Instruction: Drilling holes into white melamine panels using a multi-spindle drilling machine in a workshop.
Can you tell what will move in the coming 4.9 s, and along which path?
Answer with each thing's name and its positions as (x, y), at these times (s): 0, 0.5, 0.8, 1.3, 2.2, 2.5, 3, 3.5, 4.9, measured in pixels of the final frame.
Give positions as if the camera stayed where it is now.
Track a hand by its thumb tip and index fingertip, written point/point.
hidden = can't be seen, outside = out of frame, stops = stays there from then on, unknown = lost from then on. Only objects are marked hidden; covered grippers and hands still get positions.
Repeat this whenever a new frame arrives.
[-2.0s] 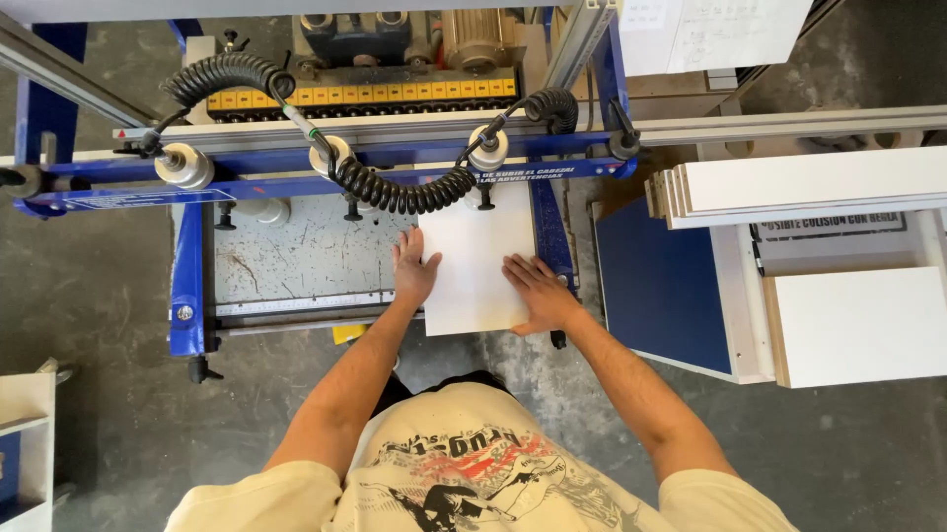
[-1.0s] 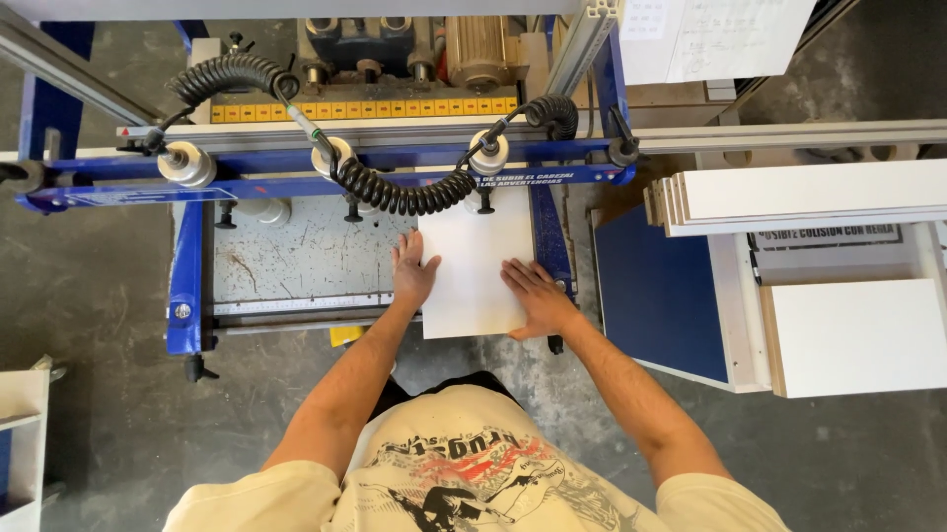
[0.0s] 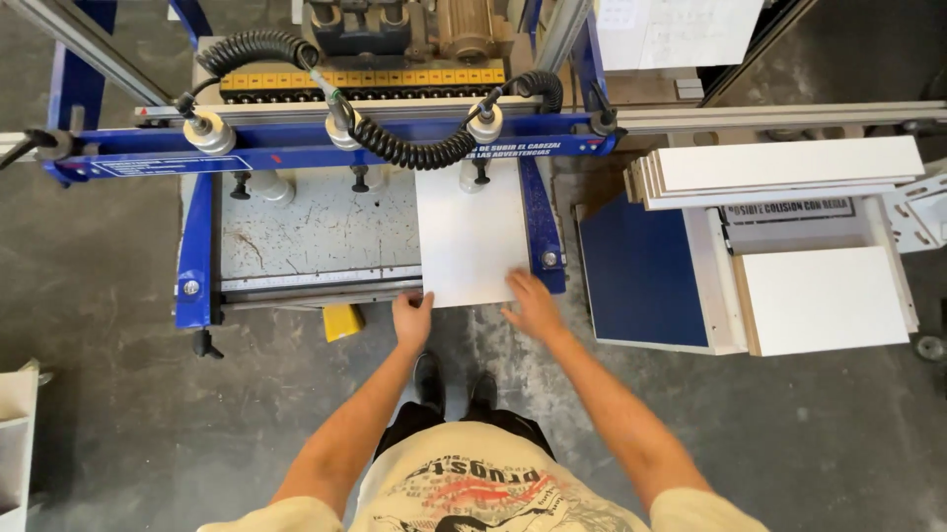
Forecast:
white melamine panel: (472, 225) (467, 241) (469, 294) (395, 410) outside outside outside outside hidden
left hand: (431, 293)/(420, 297) (430, 306)/(416, 307) (428, 304)/(420, 319) (369, 471)/(375, 471) outside outside outside outside outside
right hand: (503, 310)/(505, 278) (520, 299)/(519, 303) (511, 311)/(509, 319) (456, 405)/(464, 406) outside outside outside outside outside

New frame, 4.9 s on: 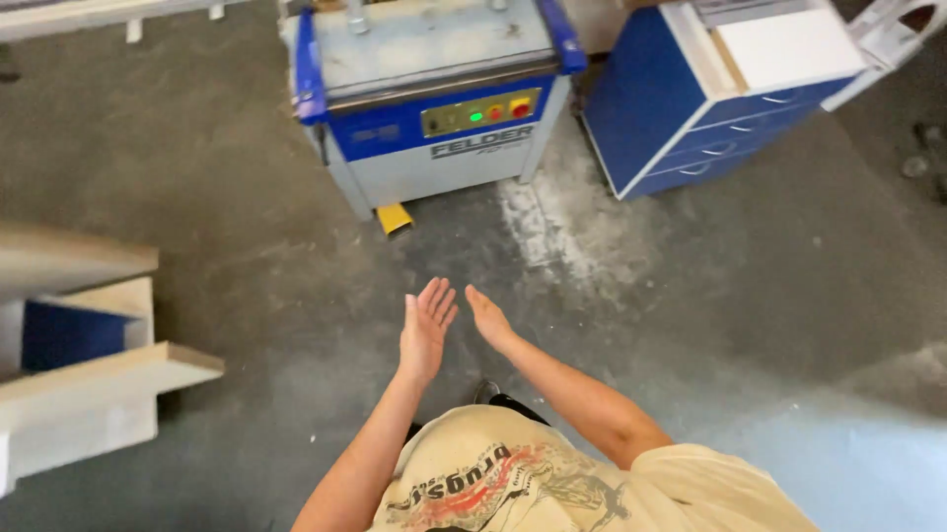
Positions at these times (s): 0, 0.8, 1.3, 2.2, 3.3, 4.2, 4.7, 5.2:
white melamine panel: (787, 49) (787, 49) (785, 33) (814, 19) (519, 76) (520, 61) (510, 35) (509, 9)
left hand: (407, 297)/(435, 280) (621, 117)/(610, 119) (738, 19)/(724, 19) (767, 9)/(739, 23) (501, 81)/(505, 108) (495, 75)/(499, 101) (507, 63)/(473, 58) (503, 84)/(484, 50)
right hand: (472, 286)/(467, 290) (697, 118)/(691, 130) (764, 74)/(755, 87) (817, 47)/(793, 80) (561, 95)/(566, 117) (557, 69)/(560, 94) (562, 73)/(560, 92) (551, 72)/(552, 86)

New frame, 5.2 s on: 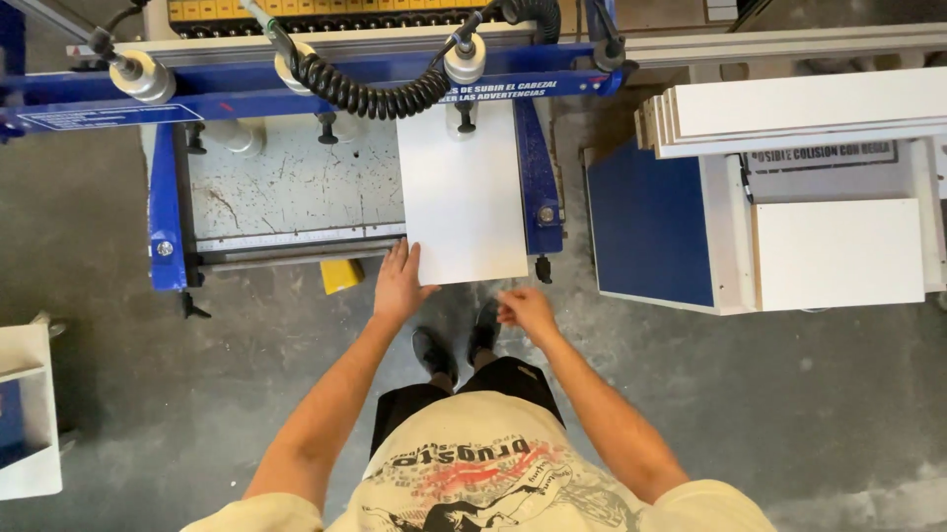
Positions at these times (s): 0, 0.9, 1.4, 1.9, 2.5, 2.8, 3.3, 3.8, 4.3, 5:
left hand: (435, 290)/(415, 244) (429, 230)/(392, 200) (415, 184)/(397, 163) stops
right hand: (499, 293)/(501, 298) (485, 269)/(485, 204) stops

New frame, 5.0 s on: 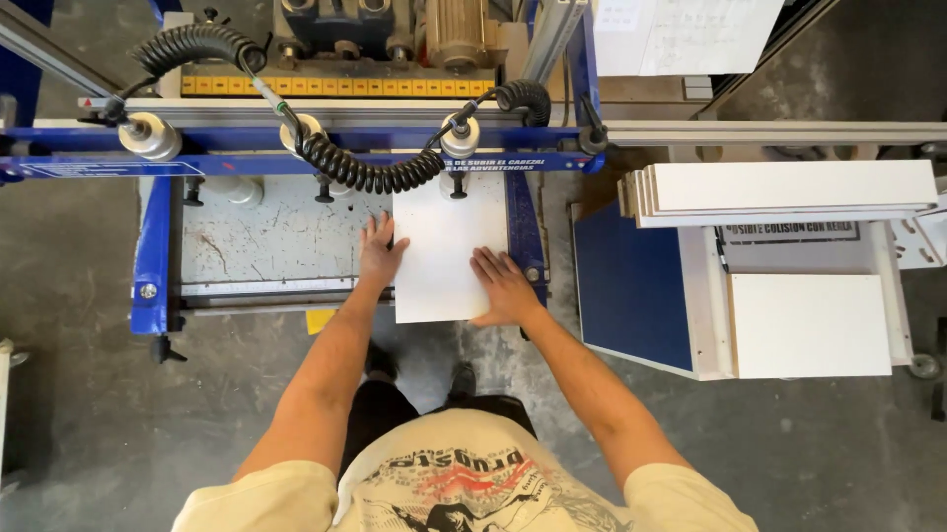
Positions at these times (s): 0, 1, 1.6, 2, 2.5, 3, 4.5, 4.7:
white melamine panel: (450, 239) (439, 267) (404, 393) outside outside outside outside outside
left hand: (407, 239)/(389, 218) (397, 346)/(384, 329) (355, 453)/(367, 459) outside outside outside outside outside
right hand: (473, 322)/(470, 262) (498, 320)/(496, 323) (462, 435)/(464, 425) outside/(458, 522) outside outside outside outside

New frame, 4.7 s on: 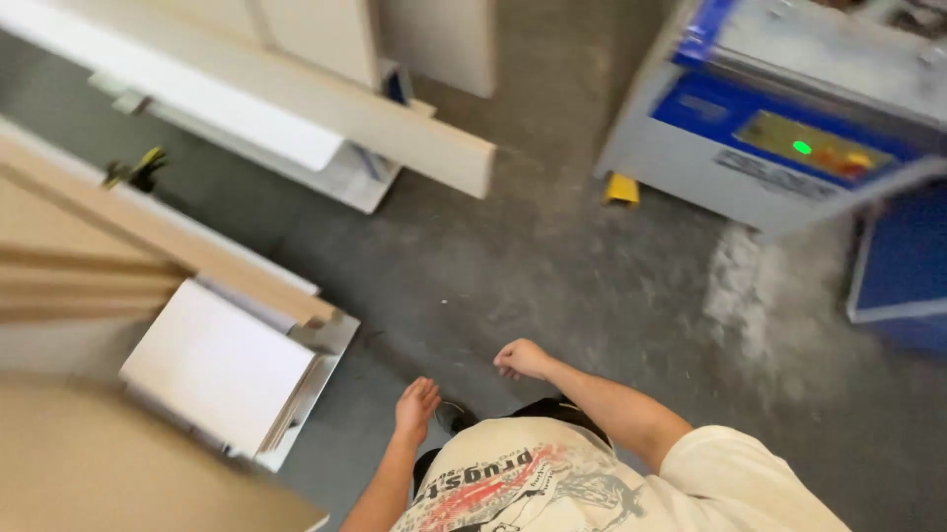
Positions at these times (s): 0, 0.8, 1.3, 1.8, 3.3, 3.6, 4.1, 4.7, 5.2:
white melamine panel: outside outside outside outside (918, 126) (867, 164) (847, 193) (890, 132) (894, 111)
left hand: (424, 380)/(422, 379) (834, 329)/(815, 335) outside outside (911, 106)/(871, 134) (850, 158)/(818, 171) (826, 189)/(804, 204) (864, 120)/(834, 146) (837, 118)/(815, 138)
right hand: (495, 360)/(494, 366) (894, 364)/(881, 370) outside outside (943, 173)/(928, 194) (899, 204)/(888, 213) (871, 238)/(860, 248) (915, 168)/(903, 190) (940, 125)/(917, 154)

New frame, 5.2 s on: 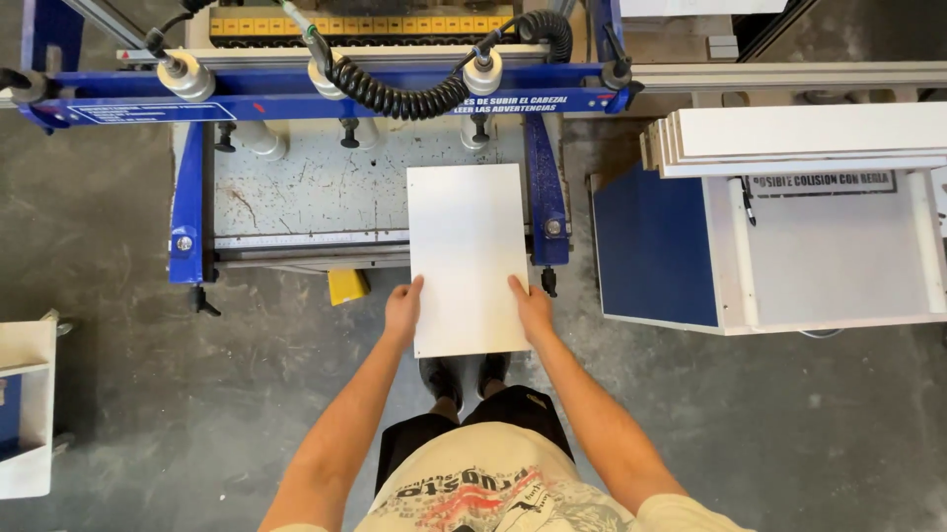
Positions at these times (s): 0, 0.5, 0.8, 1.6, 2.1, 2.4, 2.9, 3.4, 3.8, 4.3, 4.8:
white melamine panel: (468, 259) (476, 235) (474, 212) (472, 183) (468, 177) (471, 176) (479, 179) (473, 177) stops
left hand: (421, 280)/(420, 296) (427, 294)/(417, 275) (425, 261)/(414, 247) (447, 242)/(417, 214) (437, 275)/(422, 213) (435, 277)/(423, 213) (436, 277)/(426, 212) (443, 196)/(416, 180) stops
right hand: (507, 277)/(514, 293) (505, 326)/(511, 280) (503, 303)/(510, 254) (503, 276)/(504, 209) (501, 272)/(494, 210) stops

